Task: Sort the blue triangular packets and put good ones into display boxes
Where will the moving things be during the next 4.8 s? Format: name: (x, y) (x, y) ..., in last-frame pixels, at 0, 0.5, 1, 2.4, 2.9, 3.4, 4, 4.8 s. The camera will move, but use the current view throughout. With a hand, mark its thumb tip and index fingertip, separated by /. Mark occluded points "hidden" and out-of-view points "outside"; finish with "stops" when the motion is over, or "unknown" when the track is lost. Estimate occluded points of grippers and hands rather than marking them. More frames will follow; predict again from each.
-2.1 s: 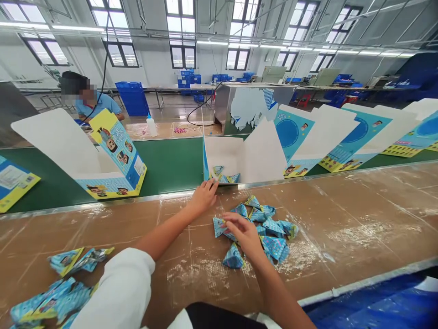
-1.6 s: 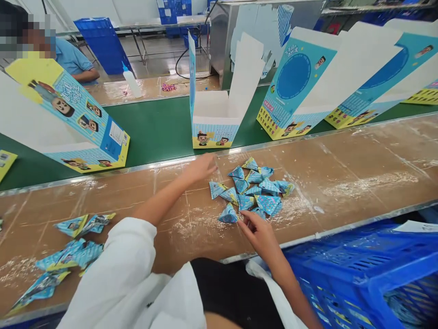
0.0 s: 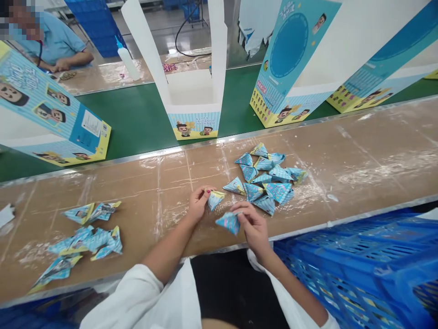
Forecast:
blue triangular packet: (216, 198) (227, 207) (220, 222) hidden hidden hidden hidden hidden
blue triangular packet: (229, 222) (234, 220) (239, 232) hidden hidden hidden hidden hidden
blue triangular packet: (259, 150) (259, 150) (259, 150) (259, 150) (246, 160) (252, 122) (317, 123) (309, 144)
left hand: (210, 191)/(213, 193) (219, 200)/(226, 201) (214, 193)/(218, 196) (225, 201)/(227, 202) (224, 202)/(227, 203) (225, 202)/(227, 203) (224, 202)/(226, 203) (219, 196)/(219, 198)
right hand: (241, 213)/(235, 216) (245, 207)/(240, 210) (240, 214)/(237, 216) (259, 143)/(261, 146) (244, 160)/(246, 159) (259, 123)/(259, 128) (329, 119)/(328, 124) (361, 58)/(370, 54)

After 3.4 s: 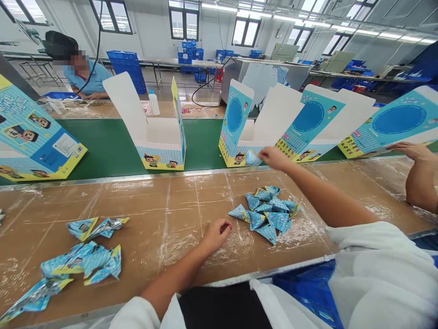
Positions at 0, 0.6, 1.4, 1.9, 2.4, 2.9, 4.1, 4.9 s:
blue triangular packet: (253, 158) (303, 165) (299, 181) (297, 191) hidden hidden hidden hidden
blue triangular packet: hidden hidden hidden hidden hidden (273, 191) (215, 217) (199, 208)
blue triangular packet: hidden hidden hidden hidden hidden hidden (262, 195) (214, 199)
left hand: (230, 228)/(232, 230) (229, 228)/(231, 230) (226, 221)/(224, 224) (228, 228)/(228, 228) (227, 227)/(229, 229) (230, 229)/(230, 230) (221, 217)/(218, 208) (194, 197)/(202, 202)
right hand: (258, 159)/(259, 163) (311, 162)/(311, 166) (325, 126)/(329, 125) (287, 183)/(294, 181) unknown

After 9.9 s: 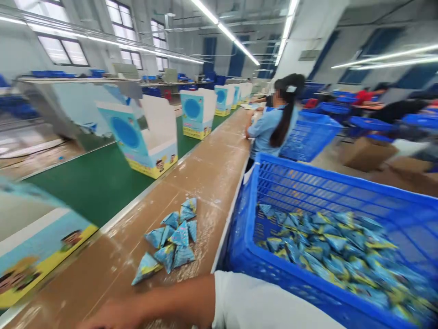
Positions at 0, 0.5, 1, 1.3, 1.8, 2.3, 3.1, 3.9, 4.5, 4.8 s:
blue triangular packet: hidden hidden hidden outside (96, 319) (94, 324) (95, 323) outside outside outside
blue triangular packet: hidden hidden (101, 305) outside (102, 310) hidden hidden (96, 308) stops

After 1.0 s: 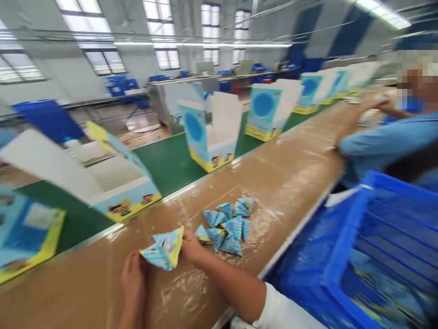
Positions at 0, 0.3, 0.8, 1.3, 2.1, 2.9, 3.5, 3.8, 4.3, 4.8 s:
open blue and yellow display box: (213, 137) (213, 137) (213, 137) (213, 137) (213, 137) (213, 137) (213, 137) (213, 137) (213, 137) (169, 163)
blue triangular packet: hidden (161, 258) (166, 250) (164, 252) (165, 252) (162, 261) (163, 258) (163, 264) (166, 249) (165, 243)
blue triangular packet: (171, 243) (168, 261) (169, 246) hidden hidden (167, 243) (167, 243) (168, 244) (169, 241) (169, 238)
right hand: (168, 236)/(172, 244) (168, 247)/(177, 252) (170, 244)/(180, 251) (169, 245)/(181, 249) (168, 248)/(179, 254) (168, 255)/(178, 260) (169, 252)/(178, 259) (167, 257)/(177, 263) (172, 238)/(180, 245) (173, 235)/(180, 240)

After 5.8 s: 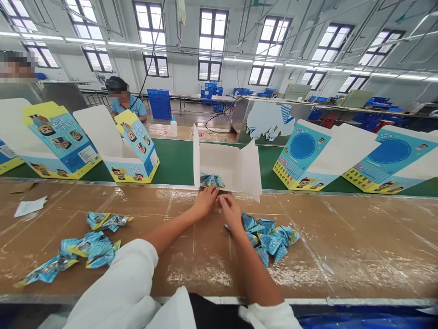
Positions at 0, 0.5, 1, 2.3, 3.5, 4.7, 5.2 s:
open blue and yellow display box: (224, 170) (214, 155) (128, 149) stops
blue triangular packet: (236, 230) (236, 230) (237, 226) (222, 206) (217, 215) (217, 211) (219, 210)
blue triangular packet: hidden (249, 237) (247, 243) (228, 203) (228, 207) stops
left hand: (215, 199)/(220, 189) (211, 185)/(214, 175) (236, 238)/(243, 225) (222, 205)/(223, 197) (223, 206)/(223, 209) (220, 201)/(221, 206) (224, 206)/(223, 205)
right hand: (220, 196)/(218, 197) (229, 232)/(224, 233) (240, 236)/(235, 236) (228, 210)/(226, 210) (222, 216)/(224, 217) (222, 213)/(225, 209) (222, 213)/(227, 217)

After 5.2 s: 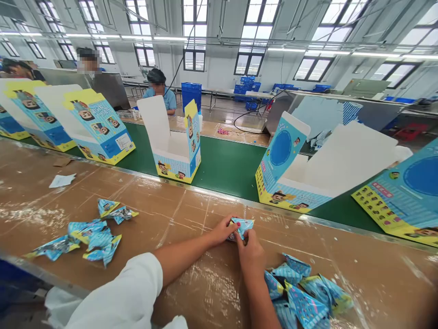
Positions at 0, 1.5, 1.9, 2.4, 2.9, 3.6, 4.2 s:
blue triangular packet: hidden (302, 303) (303, 301) (298, 296) (251, 234) (241, 218) (240, 218)
left hand: (241, 224)/(240, 221) (247, 226)/(245, 226) (247, 232)/(245, 230) (253, 242)/(249, 238) (244, 219)/(247, 226) (241, 228)/(238, 210) (240, 218)/(237, 211)
right hand: (236, 232)/(242, 237) (308, 303)/(311, 302) (290, 307)/(294, 300) (287, 303)/(285, 304) unknown

